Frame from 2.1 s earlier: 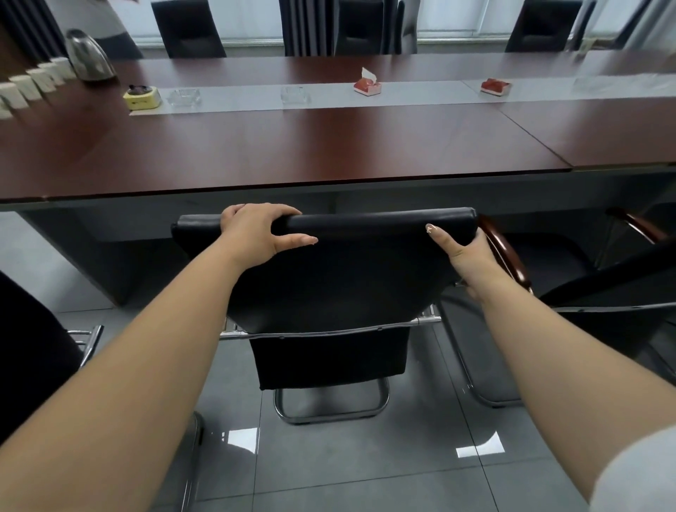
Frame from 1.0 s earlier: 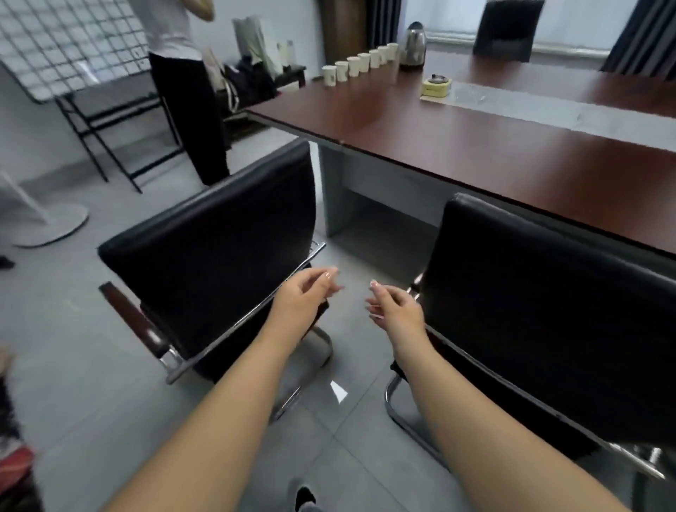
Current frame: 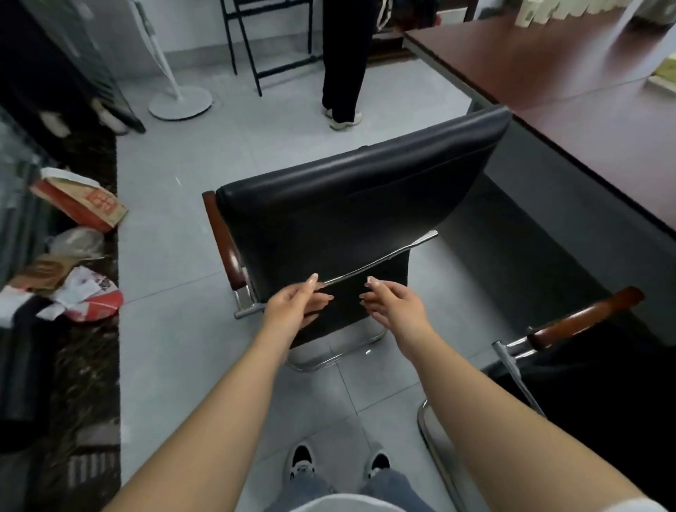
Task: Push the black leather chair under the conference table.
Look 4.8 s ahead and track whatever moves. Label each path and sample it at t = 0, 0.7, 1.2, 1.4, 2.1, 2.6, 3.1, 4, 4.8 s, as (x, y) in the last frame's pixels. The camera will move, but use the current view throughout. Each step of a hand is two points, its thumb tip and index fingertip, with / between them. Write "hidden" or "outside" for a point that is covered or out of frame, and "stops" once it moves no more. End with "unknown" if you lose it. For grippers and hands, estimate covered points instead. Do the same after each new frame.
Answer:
black leather chair with wooden armrests: (343, 227) (343, 227) (343, 227) (343, 227) (343, 227) (298, 242) (292, 237) (278, 224) (289, 226)
left hand: (316, 274)/(327, 284) (261, 225)/(278, 242) (262, 226)/(272, 254) (191, 256)/(211, 270) (179, 221)/(182, 232) (216, 227)/(220, 241) (214, 214)/(216, 221) (205, 180)/(206, 187) (178, 192)/(182, 202)
right hand: (368, 277)/(364, 284) (301, 211)/(307, 232) (276, 248)/(275, 254) (234, 265)/(232, 273) (209, 235)/(225, 247) (224, 255)/(229, 275) (214, 239)/(212, 255) (197, 199)/(192, 212) (190, 200)/(187, 205)

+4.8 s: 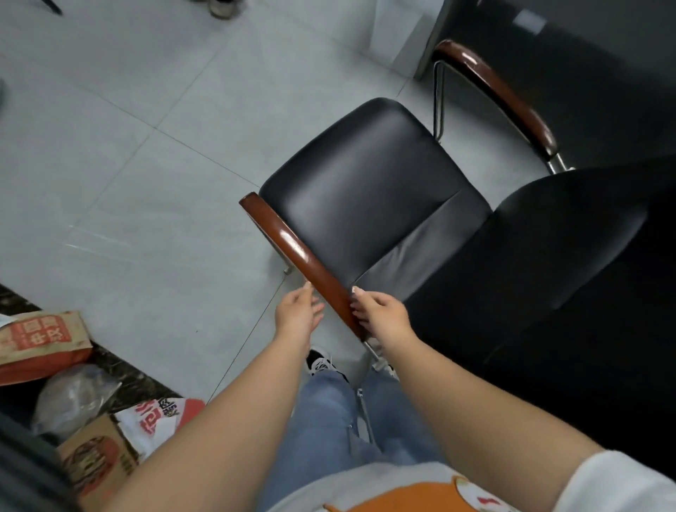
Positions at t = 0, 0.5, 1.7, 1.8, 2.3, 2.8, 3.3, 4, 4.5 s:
black leather chair with wooden armrests: (428, 238) (428, 238) (428, 238) (428, 238) (428, 238) (428, 238) (447, 229) (517, 177) (523, 154)
left hand: (309, 284)/(314, 290) (393, 390)/(401, 402) outside outside (645, 119)/(668, 121) (546, 135)/(541, 138) (546, 149)/(536, 156) (624, 119)/(610, 133) (625, 135)/(610, 151)
right hand: (352, 287)/(349, 296) (412, 390)/(414, 405) outside outside outside (548, 116)/(528, 132) (529, 128)/(519, 144) (613, 95)/(597, 112) (628, 107)/(621, 118)

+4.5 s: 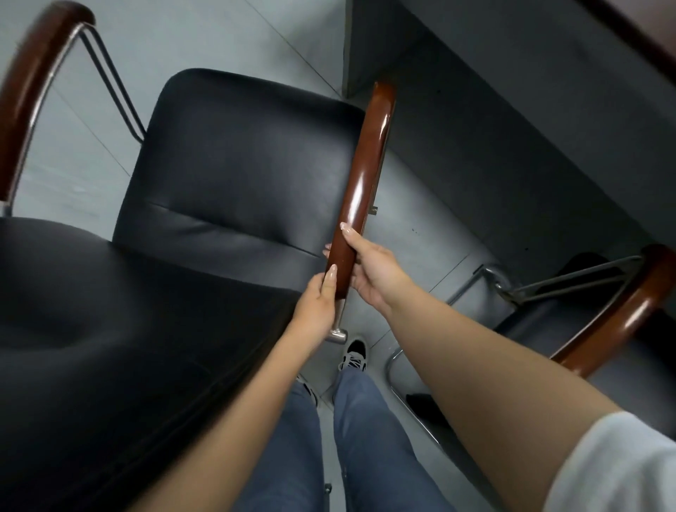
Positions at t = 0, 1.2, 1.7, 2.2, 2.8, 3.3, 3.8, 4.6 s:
black leather chair with wooden armrests: (217, 243) (171, 267) (118, 261) (118, 261) (118, 261) (122, 246) (156, 253) (149, 302)
left hand: (333, 263)/(341, 273) (275, 313)/(287, 306) (240, 397)/(270, 387) outside unknown
right hand: (340, 227)/(333, 238) (300, 293)/(298, 294) (266, 382)/(263, 377) outside unknown

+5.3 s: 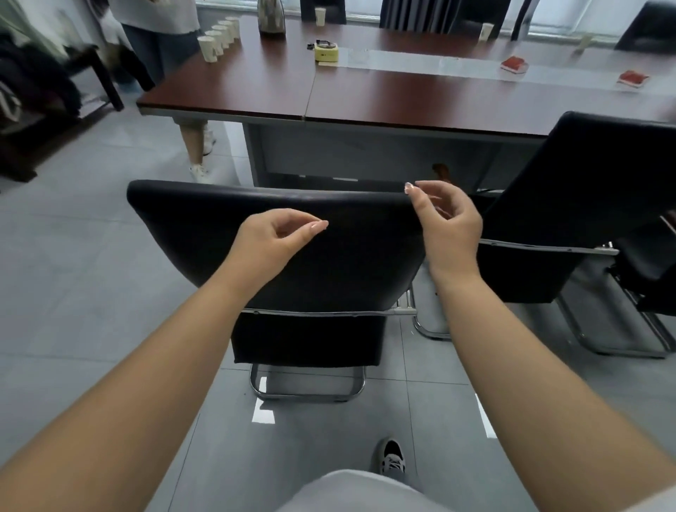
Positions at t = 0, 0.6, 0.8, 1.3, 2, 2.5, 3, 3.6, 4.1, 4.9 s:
black leather chair with wooden armrests: (312, 274) (312, 274) (312, 274) (312, 274) (312, 274) (317, 270) (318, 269) (318, 244) (320, 223) (312, 217)
left hand: (325, 223)/(329, 218) (313, 291)/(323, 301) (375, 294)/(384, 304) (478, 270)/(489, 278) (394, 211)/(396, 221) (388, 221)/(396, 235) (387, 221)/(396, 233) (380, 200)/(391, 210) (383, 188)/(388, 202) (371, 178)/(377, 187)
right hand: (408, 185)/(413, 183) (350, 294)/(353, 295) (402, 290)/(404, 290) (502, 257)/(505, 260) (411, 203)/(410, 214) (381, 209)/(382, 223) (381, 213)/(383, 220) (376, 190)/(376, 202) (380, 179)/(381, 185) (365, 171)/(368, 179)

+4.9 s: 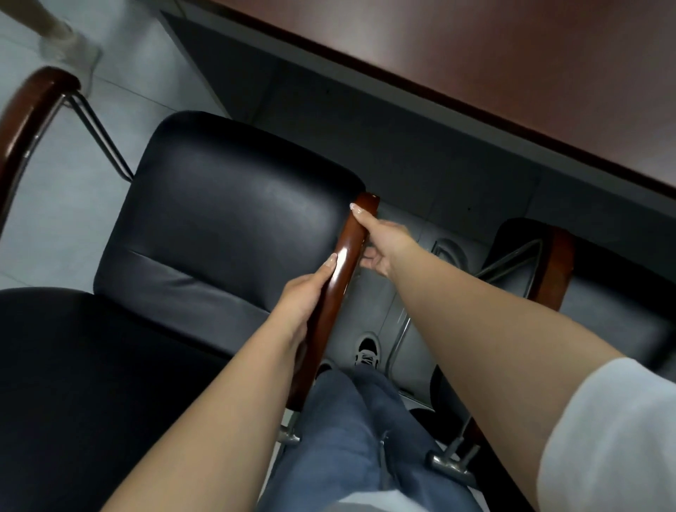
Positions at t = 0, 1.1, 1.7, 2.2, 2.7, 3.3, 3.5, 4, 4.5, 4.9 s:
black leather chair with wooden armrests: (190, 290) (189, 318) (192, 315) (181, 318) (171, 323) (171, 328) (170, 323) (162, 317) (122, 351) (122, 351)
left hand: (340, 254)/(347, 282) (326, 319)/(328, 341) (329, 321)/(336, 332) (302, 356)/(310, 365) (296, 356)/(307, 372) (303, 356)/(305, 346) (304, 356)/(303, 350) (287, 348)/(289, 342) (263, 336)/(268, 329) (372, 367)/(384, 372)
right hand: (345, 209)/(352, 223) (342, 278)/(347, 286) (336, 281)/(343, 285) (322, 330)/(333, 331) (303, 337)/(310, 340) (305, 329)/(316, 327) (310, 329)/(317, 325) (293, 321)/(304, 322) (303, 325)/(317, 317) (438, 369)/(436, 346)

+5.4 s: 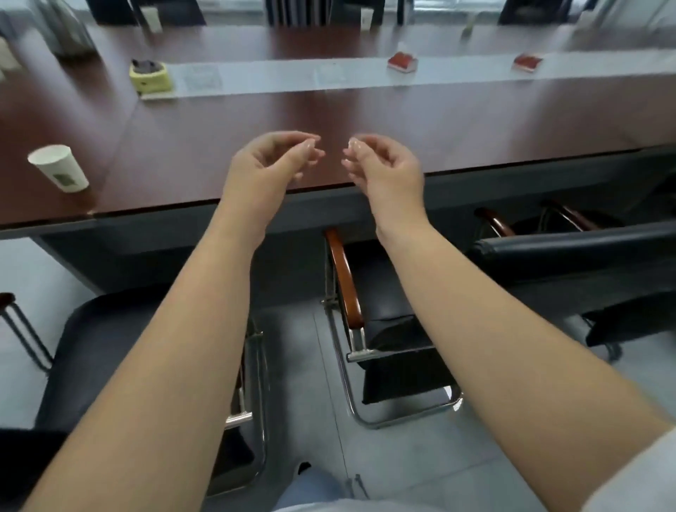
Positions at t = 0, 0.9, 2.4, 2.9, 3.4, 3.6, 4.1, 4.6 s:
left hand: (312, 140)/(321, 135) outside outside outside outside outside outside outside
right hand: (352, 140)/(350, 134) outside outside outside outside outside outside outside

